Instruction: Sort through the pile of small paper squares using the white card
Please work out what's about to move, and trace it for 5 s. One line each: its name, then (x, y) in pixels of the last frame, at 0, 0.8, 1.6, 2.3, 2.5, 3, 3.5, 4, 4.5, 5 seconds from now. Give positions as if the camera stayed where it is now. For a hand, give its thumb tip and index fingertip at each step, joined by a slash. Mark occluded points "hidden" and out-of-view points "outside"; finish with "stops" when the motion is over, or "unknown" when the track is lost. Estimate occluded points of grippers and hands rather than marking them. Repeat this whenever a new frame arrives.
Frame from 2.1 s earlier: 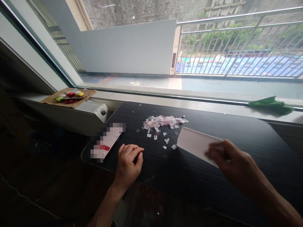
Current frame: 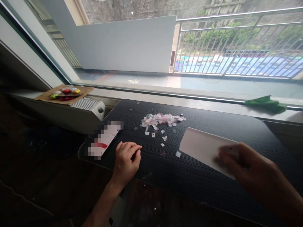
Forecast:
white card: (208, 151) (187, 145) (182, 160) (172, 167) (171, 170) (171, 170) (173, 190) (205, 170) (207, 164) (232, 176)
small white paper square: (178, 154) (178, 154) (178, 154) (178, 154) (178, 154) (178, 154) (178, 154) (173, 165) (173, 168) (173, 168)
small white paper square: (162, 145) (162, 145) (156, 171) (156, 178) (155, 182) (154, 183) hidden hidden hidden hidden
right hand: (220, 155)/(218, 155) (195, 148)/(195, 150) (193, 163)/(193, 166) (182, 167)/(184, 173) (181, 169)/(183, 175) (182, 170)/(185, 177) (185, 190)/(184, 195) (219, 173)/(216, 172) (218, 171)/(215, 170) (248, 177)/(245, 183)

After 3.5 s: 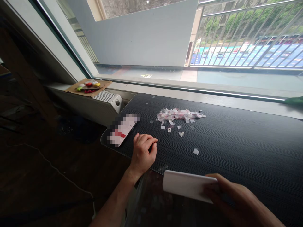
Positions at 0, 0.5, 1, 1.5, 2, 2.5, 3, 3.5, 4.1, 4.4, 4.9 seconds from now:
white card: (190, 186) (228, 171) (232, 165) (263, 183) (250, 187) (259, 203) (227, 156) (199, 172) (201, 176) (200, 172) (198, 173)
small white paper square: (196, 151) (190, 162) (190, 165) (190, 165) (218, 198) (224, 223) hidden hidden hidden hidden hidden
right hand: (203, 188)/(202, 193) (246, 178)/(242, 176) (246, 175)/(242, 173) (288, 187)/(281, 193) (266, 187)/(261, 193) (278, 204)/(278, 215) (245, 162)/(241, 163) (212, 172)/(211, 179) (215, 175)/(213, 182) (213, 173)/(211, 179) (211, 174)/(208, 178)

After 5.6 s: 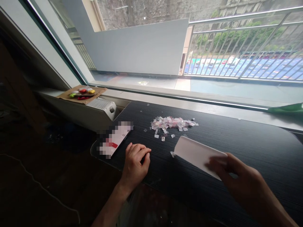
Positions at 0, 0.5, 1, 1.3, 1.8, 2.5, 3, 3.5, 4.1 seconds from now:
white card: (200, 157) (208, 162) (204, 170) (197, 167) (203, 181) (198, 160) (204, 159) (200, 172) (212, 184)
small folded paper scrap: (173, 154) (174, 163) (173, 167) (174, 169) (170, 177) (169, 178) (169, 178) (169, 178) (180, 188)
right hand: (210, 161)/(208, 161) (218, 168)/(216, 168) (217, 176)/(213, 177) (209, 172)/(206, 173) (217, 185)/(214, 186) (210, 165)/(209, 168) (216, 164)/(214, 167) (213, 176)/(213, 180) (222, 183)/(217, 182)

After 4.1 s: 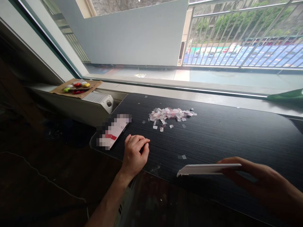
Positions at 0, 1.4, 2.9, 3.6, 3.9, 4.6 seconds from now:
white card: (209, 169) (224, 165) (200, 159) (185, 178) (189, 181) (192, 128)
small folded paper scrap: (178, 174) (195, 186) hidden hidden hidden hidden
right hand: (219, 167)/(214, 167) (241, 169)/(234, 170) (214, 163)/(209, 164) (197, 176)/(195, 181) (203, 177)/(202, 184) (203, 136)/(198, 133)

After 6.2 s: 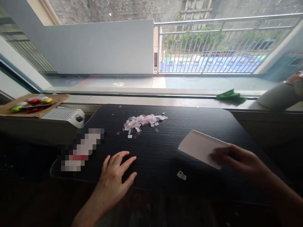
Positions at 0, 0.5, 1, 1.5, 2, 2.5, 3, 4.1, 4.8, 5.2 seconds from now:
white card: (204, 149) (199, 164) (204, 178) (196, 145) (149, 127) (154, 134) (159, 139) (160, 141) (168, 147) (171, 144)
paper square with dark dot: (180, 175) (180, 177) (185, 192) hidden hidden hidden hidden hidden hidden hidden
small white paper square: (184, 177) (184, 178) (187, 194) hidden hidden hidden hidden hidden hidden hidden
small white paper square: hidden hidden hidden hidden hidden (136, 144) (136, 148) (136, 148) (145, 150) (148, 146)
left hand: (130, 169)/(135, 158) (129, 181)/(130, 159) (129, 181)/(130, 159) (132, 181)/(133, 161) (135, 184)/(134, 161) (116, 166)/(122, 156) (116, 171)/(123, 157) (119, 168)/(125, 157) (136, 161)/(140, 151) (144, 163)/(149, 153)
right hand: (216, 152)/(211, 153) (209, 165)/(211, 167) (214, 177)/(216, 179) (203, 151)/(201, 147) (159, 130)/(155, 129) (163, 137)/(160, 136) (168, 142)/(164, 141) (165, 147)/(163, 145) (173, 148)/(172, 147) (177, 147)/(175, 146)

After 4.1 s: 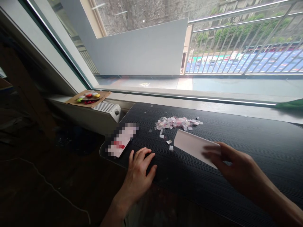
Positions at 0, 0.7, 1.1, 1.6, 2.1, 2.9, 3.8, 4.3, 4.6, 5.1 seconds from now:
white card: (197, 148) (208, 157) (211, 155) (210, 157) (194, 156) (191, 182) (182, 136) (199, 138) (210, 139) (194, 145)
small white paper square: (171, 148) (181, 154) (184, 151) hidden hidden (185, 149) stops
left hand: (151, 165)/(156, 156) (167, 162)/(172, 153) (176, 167)/(181, 158) (167, 168)/(173, 160) (148, 152)/(152, 147) stops
right hand: (206, 156)/(201, 153) (217, 159)/(212, 158) (221, 160)/(216, 158) (222, 164)/(217, 160) (207, 160)/(204, 160) (202, 180)/(204, 187) (193, 141)/(190, 140) unknown

